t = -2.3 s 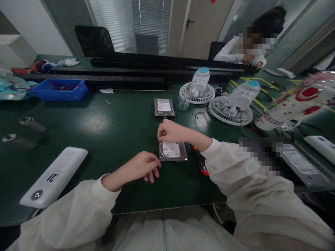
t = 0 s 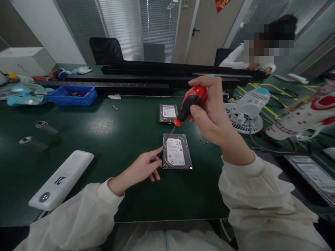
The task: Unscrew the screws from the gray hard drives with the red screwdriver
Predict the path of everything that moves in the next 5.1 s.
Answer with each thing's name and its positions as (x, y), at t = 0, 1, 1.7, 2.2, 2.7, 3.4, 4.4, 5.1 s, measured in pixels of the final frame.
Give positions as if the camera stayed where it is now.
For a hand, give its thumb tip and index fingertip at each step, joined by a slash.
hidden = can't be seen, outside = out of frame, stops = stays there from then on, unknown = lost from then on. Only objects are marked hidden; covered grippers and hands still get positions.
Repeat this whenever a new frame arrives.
red and black screwdriver: (186, 109) (181, 117) (177, 117) (176, 118) (172, 118) (174, 118) stops
right hand: (190, 109)/(186, 85) (185, 114)/(178, 95) (180, 117)/(173, 101) (178, 118)/(172, 103) (176, 115)/(165, 96) (176, 112)/(164, 91) (173, 118)/(168, 101) (173, 120)/(168, 95)

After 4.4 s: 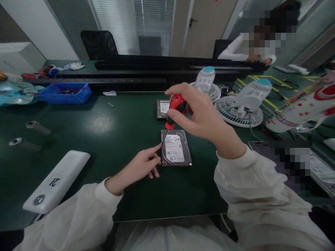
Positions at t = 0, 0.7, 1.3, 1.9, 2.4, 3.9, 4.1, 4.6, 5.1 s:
right hand: (170, 113)/(164, 94) (170, 115)/(163, 87) (171, 114)/(164, 85) (173, 113)/(165, 87) (173, 115)/(166, 86) (166, 111)/(163, 89) (175, 108)/(161, 85) (168, 109)/(164, 89) (164, 116)/(169, 96)

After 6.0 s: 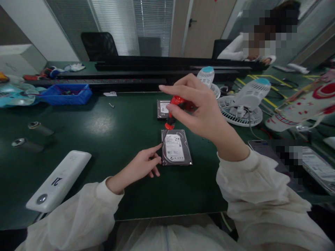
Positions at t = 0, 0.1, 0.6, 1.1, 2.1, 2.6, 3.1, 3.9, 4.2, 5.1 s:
right hand: (170, 106)/(160, 87) (173, 105)/(161, 87) (166, 113)/(163, 93) (168, 113)/(164, 99) (171, 113)/(163, 98) (169, 112)/(161, 93) (166, 112)/(162, 90) (170, 113)/(162, 89) (171, 111)/(163, 91) (177, 108)/(171, 93)

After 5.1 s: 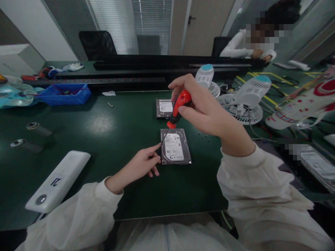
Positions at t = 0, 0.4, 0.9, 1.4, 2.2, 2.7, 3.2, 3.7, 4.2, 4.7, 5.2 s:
right hand: (175, 107)/(168, 92) (173, 110)/(169, 92) (172, 110)/(163, 92) (170, 112)/(165, 92) (172, 110)/(165, 92) (166, 111)/(168, 97) (167, 110)/(174, 97) (168, 111)/(165, 91) (167, 111)/(170, 98) (167, 113)/(173, 98) (170, 108)/(172, 95)

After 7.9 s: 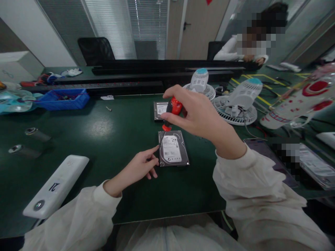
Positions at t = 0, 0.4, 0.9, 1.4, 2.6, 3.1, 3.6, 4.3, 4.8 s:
right hand: (162, 117)/(164, 99) (164, 115)/(163, 98) (164, 115)/(161, 100) (168, 115)/(161, 100) (164, 117)/(164, 98) (170, 117)/(163, 98) (170, 117)/(165, 98) (163, 120)/(162, 97) (168, 117)/(163, 99)

